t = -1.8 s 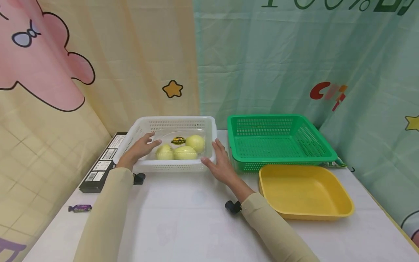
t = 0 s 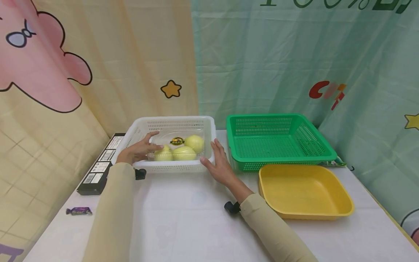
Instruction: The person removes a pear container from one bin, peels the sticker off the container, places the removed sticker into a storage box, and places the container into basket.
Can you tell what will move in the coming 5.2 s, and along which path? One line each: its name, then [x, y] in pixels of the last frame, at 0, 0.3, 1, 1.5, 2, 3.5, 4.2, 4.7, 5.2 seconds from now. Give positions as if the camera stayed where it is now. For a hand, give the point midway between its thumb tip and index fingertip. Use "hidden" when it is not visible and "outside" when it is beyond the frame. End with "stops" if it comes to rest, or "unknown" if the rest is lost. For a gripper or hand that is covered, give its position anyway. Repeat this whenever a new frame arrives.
clear plastic container of pears: [177, 145] [178, 145] [178, 143] [178, 142] [178, 141] [174, 134] [170, 133] [167, 141] [166, 156]
black and yellow sticker: [177, 141] [177, 141] [179, 139] [180, 137] [181, 136] [174, 126] [168, 125] [165, 132] [161, 149]
left hand: [157, 139] [157, 139] [157, 135] [157, 131] [159, 130] [146, 120] [138, 120] [131, 128] [125, 147]

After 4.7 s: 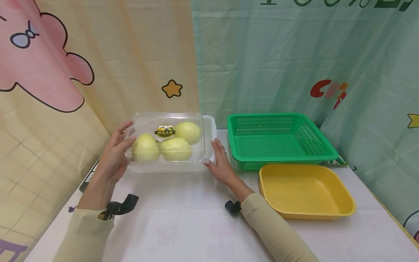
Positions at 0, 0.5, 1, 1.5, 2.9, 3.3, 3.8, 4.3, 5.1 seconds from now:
clear plastic container of pears: [167, 140] [166, 155] [169, 182] [172, 204] [185, 215] [189, 214] [198, 213] [203, 213] hidden
black and yellow sticker: [165, 131] [161, 148] [165, 173] [168, 195] [183, 207] [186, 206] [195, 205] [199, 205] [199, 205]
left hand: [131, 127] [125, 146] [125, 170] [127, 193] [150, 206] [155, 208] [165, 207] [169, 207] unknown

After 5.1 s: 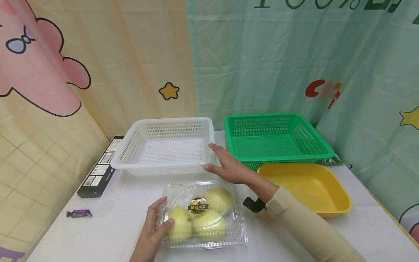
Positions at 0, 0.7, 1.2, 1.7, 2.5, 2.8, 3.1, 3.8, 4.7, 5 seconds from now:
right hand: [206, 155] [198, 175] [196, 184] [196, 197] [195, 204] [194, 205] [194, 206] [195, 208] [197, 210] [199, 209]

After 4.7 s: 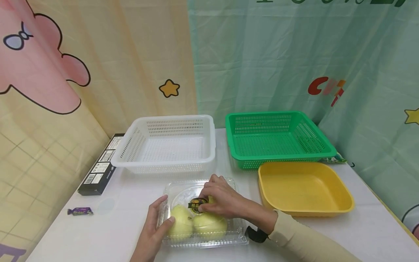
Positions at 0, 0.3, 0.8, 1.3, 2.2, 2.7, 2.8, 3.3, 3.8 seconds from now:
black and yellow sticker: [198, 205] [199, 204] [217, 188] [253, 178] [287, 182] [292, 186] stops
right hand: [198, 209] [200, 208] [217, 192] [253, 182] [289, 185] [296, 188] [296, 189] [297, 193] [294, 194]

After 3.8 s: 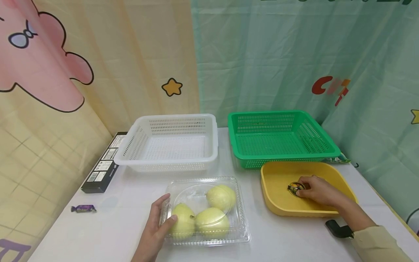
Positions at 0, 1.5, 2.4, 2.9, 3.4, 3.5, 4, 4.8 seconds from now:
right hand: [297, 194] [296, 184] [310, 169] [316, 160] [322, 147] [322, 144] [325, 140] [326, 141]

